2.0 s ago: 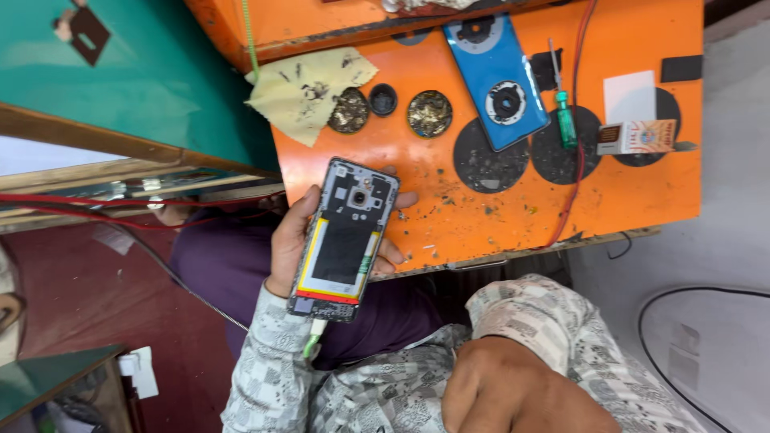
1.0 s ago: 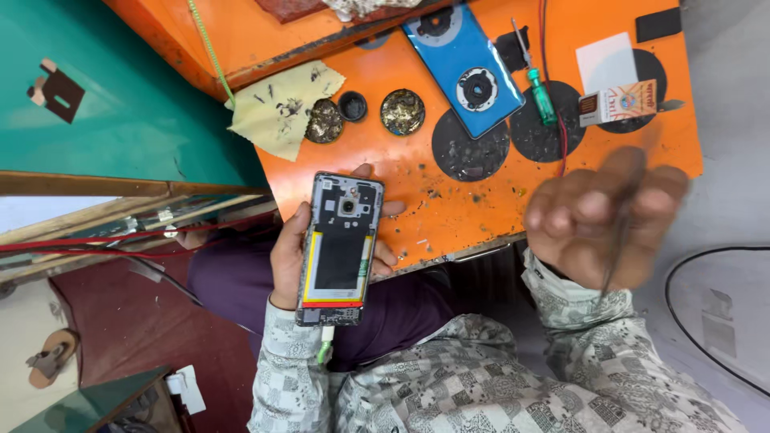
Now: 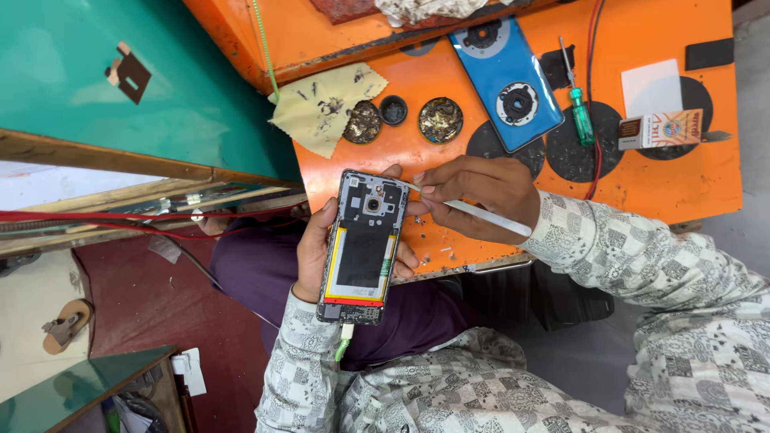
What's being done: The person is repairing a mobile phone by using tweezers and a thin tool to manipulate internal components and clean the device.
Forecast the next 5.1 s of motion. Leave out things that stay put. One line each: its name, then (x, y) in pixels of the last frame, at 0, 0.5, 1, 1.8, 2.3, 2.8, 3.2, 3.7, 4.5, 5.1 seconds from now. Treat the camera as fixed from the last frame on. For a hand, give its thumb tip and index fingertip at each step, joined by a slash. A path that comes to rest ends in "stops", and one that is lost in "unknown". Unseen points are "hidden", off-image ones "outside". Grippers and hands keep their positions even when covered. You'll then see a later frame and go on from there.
opened smartphone with exposed battery: (361, 248) (361, 250) (361, 250) (355, 250) (362, 247) (352, 252) (345, 253) (347, 255) (347, 260) (360, 255)
metal tweezers: (463, 207) (457, 204) (456, 204) (441, 189) (434, 205) (395, 220) (375, 220) (377, 216) (381, 195) (394, 184)
left hand: (330, 198)/(397, 173) (329, 199)/(399, 173) (327, 197)/(395, 168) (317, 204)/(384, 167) (314, 197)/(377, 166) (292, 215)/(359, 181) (281, 219)/(354, 184) (292, 216)/(361, 190) (289, 212)/(365, 197) (305, 214)/(375, 194)
right hand: (430, 208)/(436, 196) (426, 204)/(430, 195) (419, 204)/(421, 194) (428, 199)/(432, 186) (439, 207)/(425, 191) (418, 240)/(389, 207) (389, 236)/(359, 204) (384, 228)/(356, 203) (382, 193)/(358, 188) (405, 195)/(369, 179)

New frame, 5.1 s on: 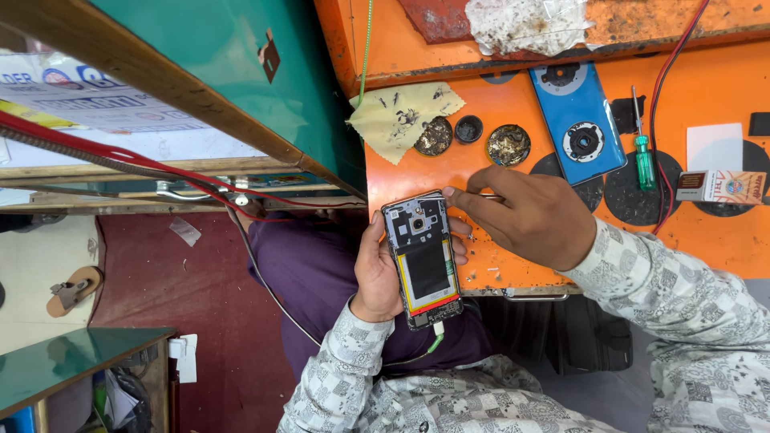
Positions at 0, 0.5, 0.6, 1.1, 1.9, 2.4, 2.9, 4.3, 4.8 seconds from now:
metal tweezers: (472, 197) (477, 208) (478, 210) (481, 213) (473, 210) (476, 219) (446, 236) (497, 197) (475, 190)
left hand: (376, 212)/(446, 204) (375, 213)/(448, 215) (374, 215)/(447, 214) (378, 213)/(453, 207) (377, 211)/(449, 209) (387, 206)/(456, 210) (417, 192)/(471, 228) (398, 187)/(473, 205) (406, 198)/(475, 224)
right hand: (479, 209)/(451, 189) (480, 220)/(450, 190) (478, 220)/(451, 191) (481, 224)/(456, 197) (458, 224)/(455, 200) (445, 208)/(441, 155) (467, 225)/(439, 184) (482, 199)/(484, 179) (447, 218)/(437, 204)

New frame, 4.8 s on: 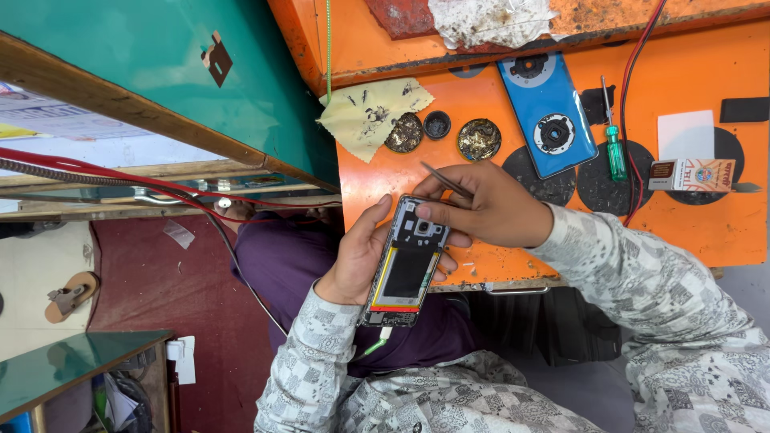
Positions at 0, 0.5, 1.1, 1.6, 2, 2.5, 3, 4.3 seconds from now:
opened smartphone with exposed battery: (405, 261) (386, 203) (378, 192) (373, 198) (372, 201) (371, 200) (372, 200) (407, 207)
metal tweezers: (451, 184) (490, 139) (422, 287) (418, 294) (425, 295) (429, 295) (425, 292) (442, 294)
left hand: (383, 193)/(453, 219) (347, 201)/(420, 188) (348, 194)/(414, 174) (350, 212)/(401, 177) (351, 215)/(397, 177) (348, 212)/(403, 178) (350, 209)/(404, 177) (417, 241)/(413, 184)
right hand: (423, 213)/(415, 199) (461, 179)/(452, 133) (432, 294)/(418, 274) (420, 301)/(410, 282) (413, 297)/(409, 285) (412, 298)/(406, 282) (420, 293)/(415, 277) (427, 298)/(430, 275)

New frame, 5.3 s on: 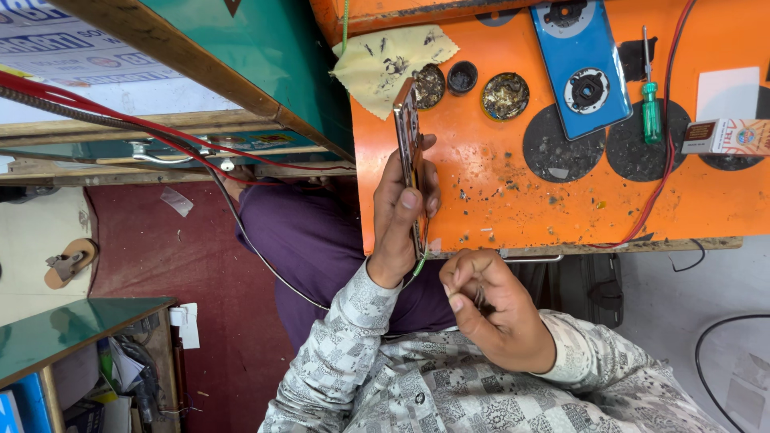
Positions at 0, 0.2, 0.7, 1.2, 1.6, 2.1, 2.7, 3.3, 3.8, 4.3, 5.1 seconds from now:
metal tweezers: (472, 289) (475, 264) (435, 252) (434, 250) (437, 252) (443, 257) (445, 257) (452, 231) (434, 223) (436, 227) (443, 222)
left hand: (412, 196)/(430, 142) (411, 195)/(431, 142) (386, 165)/(449, 151) (386, 164)/(449, 153) (387, 164)/(449, 153) (398, 170)/(447, 152) (404, 171)/(449, 153) (399, 159)/(446, 151) (378, 151)/(437, 145) stops
right hand: (454, 302)/(457, 284) (463, 281)/(469, 250) (438, 262)/(437, 243) (438, 264)/(445, 235) (439, 268)/(447, 238) (444, 272)/(460, 240) (449, 271)/(463, 245) (464, 246)/(450, 234) (462, 227)/(433, 213) (441, 247)/(431, 224) (440, 242)/(433, 219)

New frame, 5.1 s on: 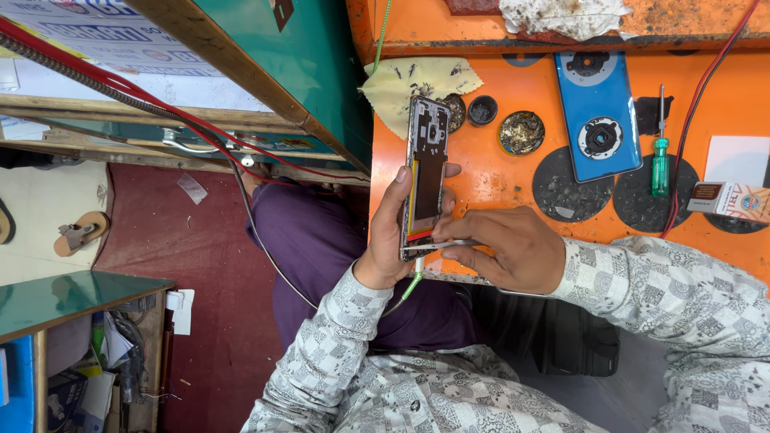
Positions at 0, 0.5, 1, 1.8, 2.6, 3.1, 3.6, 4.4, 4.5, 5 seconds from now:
opened smartphone with exposed battery: (425, 178) (424, 178) (424, 180) (420, 185) (433, 181) (432, 195) (431, 201) stops
metal tweezers: (454, 243) (454, 244) (453, 243) (448, 241) (455, 242) (453, 256) (455, 263) (466, 263) (465, 264) (456, 290)
left hand: (399, 167)/(456, 169) (399, 169)/(456, 168) (399, 170)/(456, 168) (391, 168)/(449, 171) (402, 171)/(462, 173) (402, 185)/(460, 181) (402, 190)/(460, 187) (397, 188)/(458, 187) stops
right hand: (448, 262)/(445, 239) (448, 268)/(444, 237) (449, 257)/(443, 231) (446, 256)/(449, 240) (458, 259)/(460, 238) (460, 269)/(455, 250) (460, 277)/(456, 259) (462, 271)/(461, 257) (464, 272)/(461, 259) (467, 294)/(465, 284)

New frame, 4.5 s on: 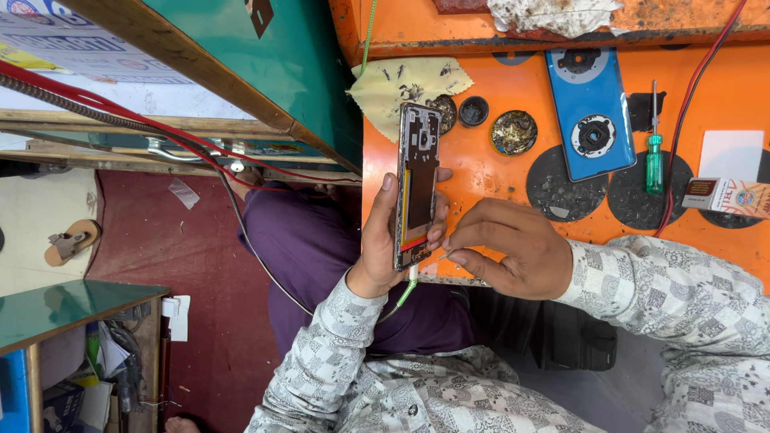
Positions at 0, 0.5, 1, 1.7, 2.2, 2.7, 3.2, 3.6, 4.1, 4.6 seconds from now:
opened smartphone with exposed battery: (416, 185) (415, 187) (417, 188) (419, 188) (417, 189) (417, 186) (419, 187) (417, 187) (412, 184) (398, 193)
metal tweezers: (457, 251) (448, 279) (440, 280) (463, 280) (472, 248) (460, 277) (474, 279) (460, 253) (453, 253) (521, 329)
left hand: (383, 175)/(449, 172) (382, 175)/(448, 171) (384, 174)/(449, 171) (384, 174)/(451, 173) (383, 176)/(450, 173) (383, 173)/(450, 170) (383, 175)/(453, 172) (371, 172)/(457, 173) (368, 169)/(454, 165) (350, 176)/(435, 169)
right hand: (456, 260)/(453, 246) (460, 283)/(457, 273) (453, 303)/(447, 284) (458, 285)/(462, 256) (467, 255)/(471, 245) (462, 267)/(465, 261) (460, 273)/(465, 241) (458, 265)/(460, 255) (458, 267)/(449, 257) (568, 426)/(545, 428)

